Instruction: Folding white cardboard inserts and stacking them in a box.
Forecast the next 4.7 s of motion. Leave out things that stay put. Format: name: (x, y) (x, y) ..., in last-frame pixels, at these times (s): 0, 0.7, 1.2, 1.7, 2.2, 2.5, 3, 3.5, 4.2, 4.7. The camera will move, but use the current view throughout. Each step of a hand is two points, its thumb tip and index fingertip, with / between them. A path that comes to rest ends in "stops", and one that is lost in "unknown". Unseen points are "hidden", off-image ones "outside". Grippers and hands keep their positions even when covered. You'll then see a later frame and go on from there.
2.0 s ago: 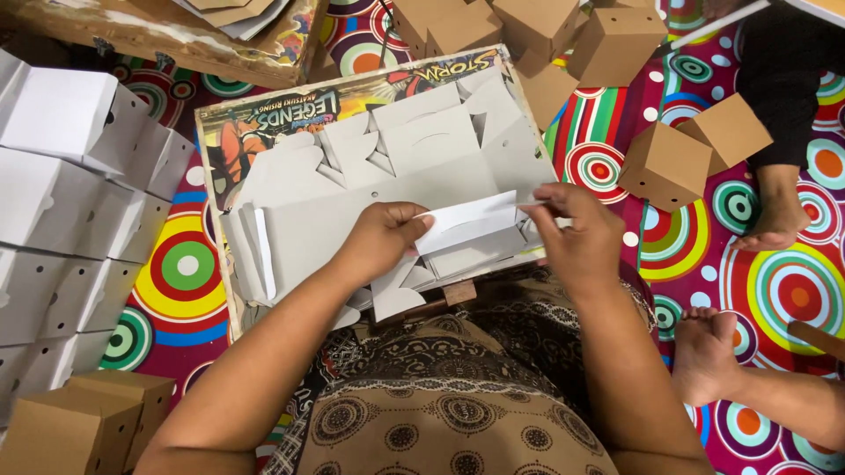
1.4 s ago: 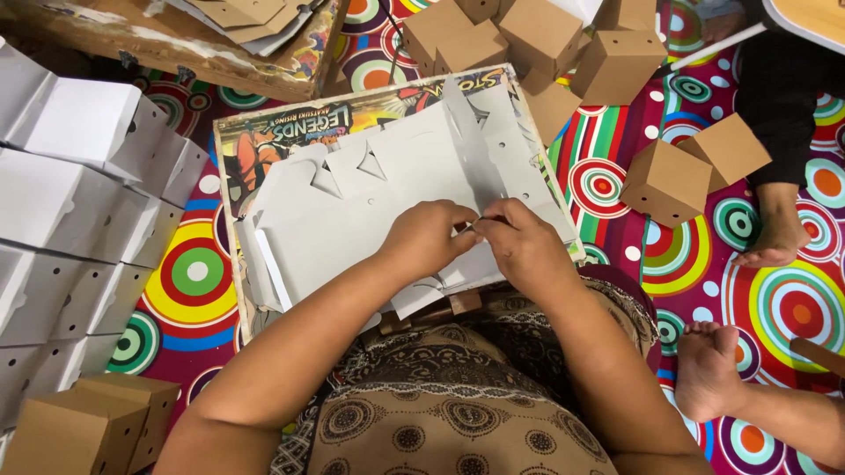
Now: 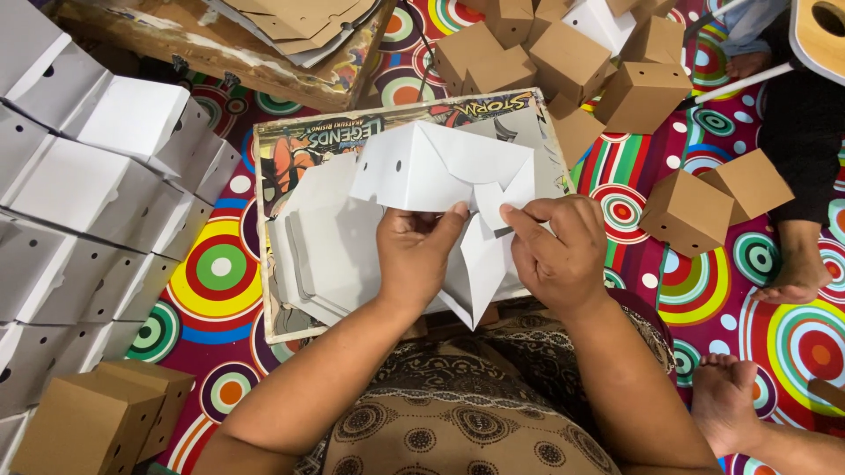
white cardboard folding box: (449, 185) (500, 229) (468, 218) (492, 209) (467, 196) (445, 211) (433, 181) (419, 211) (474, 208) (469, 202)
left hand: (463, 208)/(443, 185) (464, 305)/(489, 275) (412, 282)/(411, 284) (453, 271)/(458, 272) (491, 243)/(494, 248) (473, 250)/(466, 243) (420, 188)/(403, 193) (443, 190)/(422, 185) (532, 262)/(534, 230) (421, 234)/(394, 176)
right hand: (528, 215)/(505, 210) (553, 179)/(542, 176) (558, 184)/(555, 188) (560, 239)/(557, 239) (507, 253)/(508, 253) (506, 236)/(495, 233) (467, 259)/(485, 229) (484, 227)/(476, 218) (526, 242)/(536, 247) (545, 223)/(552, 188)

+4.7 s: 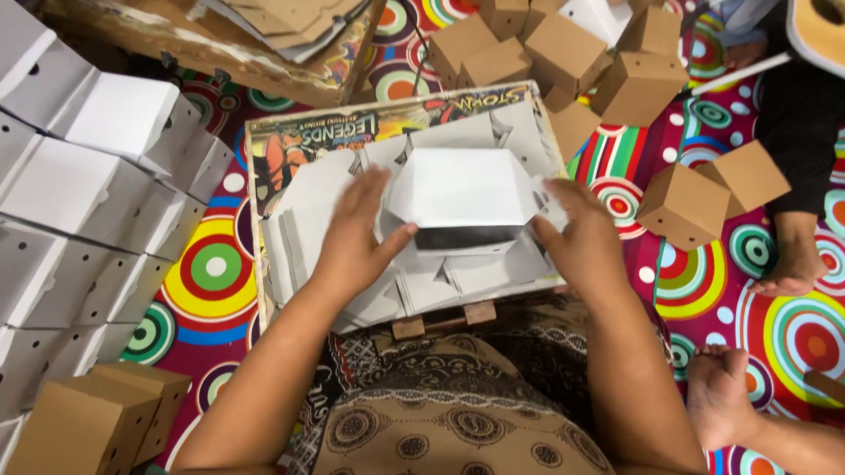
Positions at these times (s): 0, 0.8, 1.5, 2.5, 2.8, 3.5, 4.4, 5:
white cardboard folding box: (462, 198) (469, 198) (458, 198) (462, 203) (454, 200) (440, 207) (442, 209) (457, 211)
left hand: (413, 231)/(386, 173) (410, 208)/(408, 188) (403, 208)/(412, 196) (419, 217)/(403, 213) (417, 217)/(393, 207) (388, 222)/(389, 196) (391, 229)/(399, 221) (406, 216)/(408, 204)
right hand: (539, 219)/(546, 184) (526, 194)/(523, 215) (518, 204)/(512, 220) (505, 209)/(502, 223) (504, 207)/(498, 213) (492, 216)/(489, 211) (492, 215)/(485, 227) (507, 198)/(489, 192)

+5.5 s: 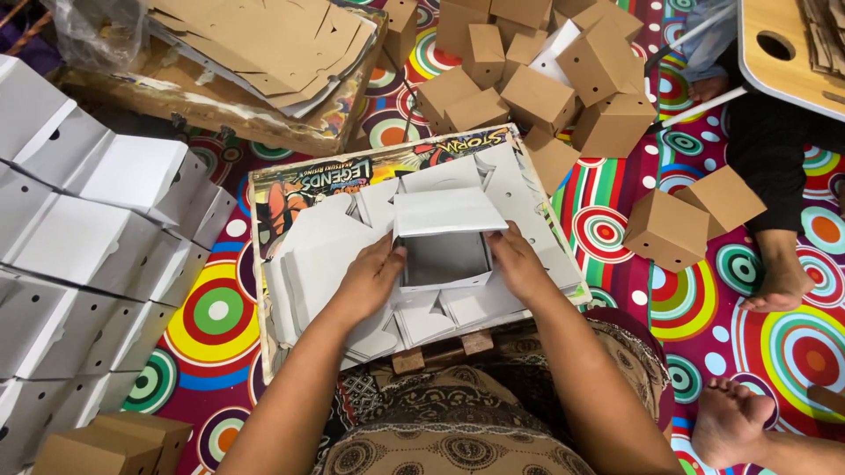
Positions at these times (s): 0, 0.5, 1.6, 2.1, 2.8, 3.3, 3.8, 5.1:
white cardboard folding box: (445, 237) (442, 230) (442, 229) (434, 228) (65, 216) outside hidden hidden
white cardboard folding box: (343, 257) (343, 257) (343, 257) (343, 257) (343, 257) (343, 257) (343, 257) (433, 256)
left hand: (406, 246)/(402, 228) (402, 226)/(407, 201) (406, 267)/(410, 233) (397, 274)/(368, 235) (96, 287)/(29, 275) outside (91, 264)/(6, 221) (471, 331)/(473, 311)
right hand: (493, 233)/(473, 239) (498, 227)/(487, 248) (482, 260)/(474, 234) (475, 266)/(471, 243) (521, 256)/(518, 235) (496, 261)/(492, 242) (482, 325)/(469, 297) (485, 328)/(490, 328)

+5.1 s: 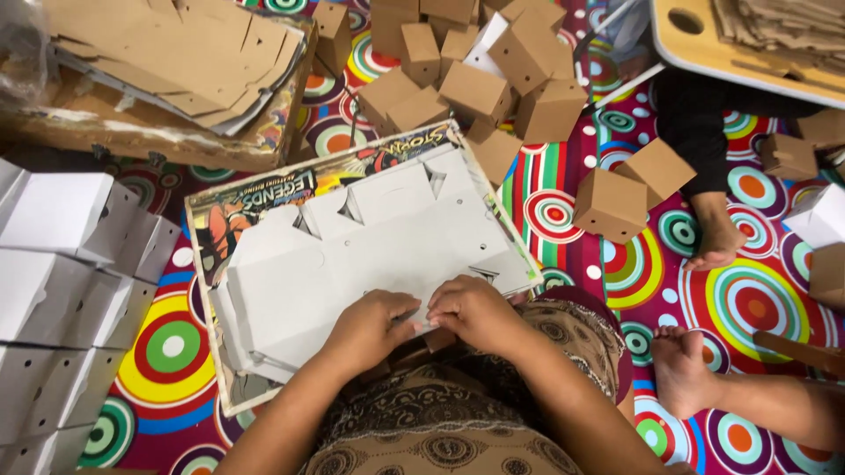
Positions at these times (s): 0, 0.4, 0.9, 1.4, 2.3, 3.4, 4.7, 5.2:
left hand: (417, 326)/(419, 306) (417, 310)/(424, 303) (379, 273)/(391, 272) (395, 277)/(406, 279) (426, 282)/(432, 279) (421, 283)/(428, 274) stops
right hand: (431, 321)/(436, 321) (428, 303)/(436, 304) (504, 280)/(501, 243) (482, 258)/(482, 254) (459, 290)/(451, 268) (620, 298)/(635, 288) (633, 297)/(655, 293) (628, 296)/(646, 294)

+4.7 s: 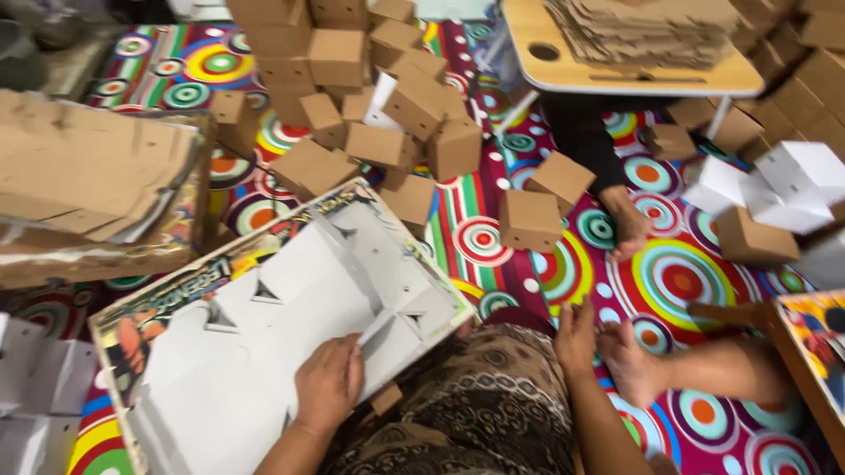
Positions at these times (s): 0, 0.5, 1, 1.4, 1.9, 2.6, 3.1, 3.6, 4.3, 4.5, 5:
white cardboard folding box: (277, 336) (275, 327) (278, 328) (278, 326) (275, 328) (274, 323) (164, 271) (243, 313) (268, 311) (265, 316) (257, 310)
left hand: (354, 349)/(360, 336) (352, 349)/(360, 337) (352, 347)/(360, 335) (352, 347)/(361, 336) (353, 347)/(360, 335) (318, 310)/(320, 298) (92, 294)/(83, 282) (232, 334)/(201, 316) (305, 343)/(290, 324) (312, 348)/(305, 332) (308, 336)/(288, 313)
right hand: (566, 303)/(586, 294) (562, 303)/(579, 296) (561, 301)/(574, 296) (562, 300)/(573, 296) (562, 300)/(573, 296) (581, 391)/(551, 356) (426, 404)/(419, 353) (380, 382)/(385, 337) (347, 367)/(338, 365) (351, 365)/(339, 360) (326, 344)/(320, 339)

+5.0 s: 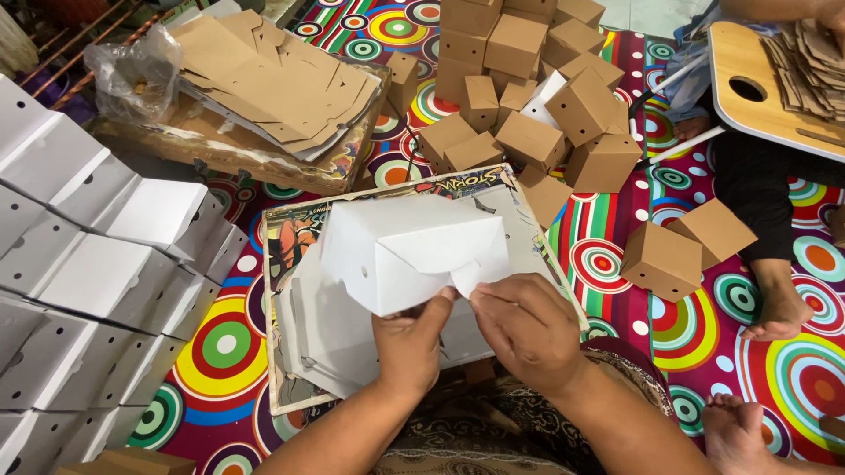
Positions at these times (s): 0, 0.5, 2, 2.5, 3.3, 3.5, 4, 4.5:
white cardboard folding box: (420, 253) (432, 242) (451, 307) (482, 265) (474, 257) (466, 273) (462, 285) (441, 278)
left hand: (448, 292)/(434, 266) (457, 293)/(441, 264) (418, 268)/(418, 251) (404, 267)/(413, 236) (421, 292)/(431, 296) (427, 311)/(435, 322) (468, 332)/(477, 333) (467, 322)/(455, 320)
right hand: (476, 304)/(476, 297) (470, 278)/(464, 271) (425, 256)/(427, 251) (591, 204)/(587, 197) (500, 331)/(495, 299) (519, 311)/(513, 297) (510, 345)/(505, 336) (488, 325)/(491, 329)

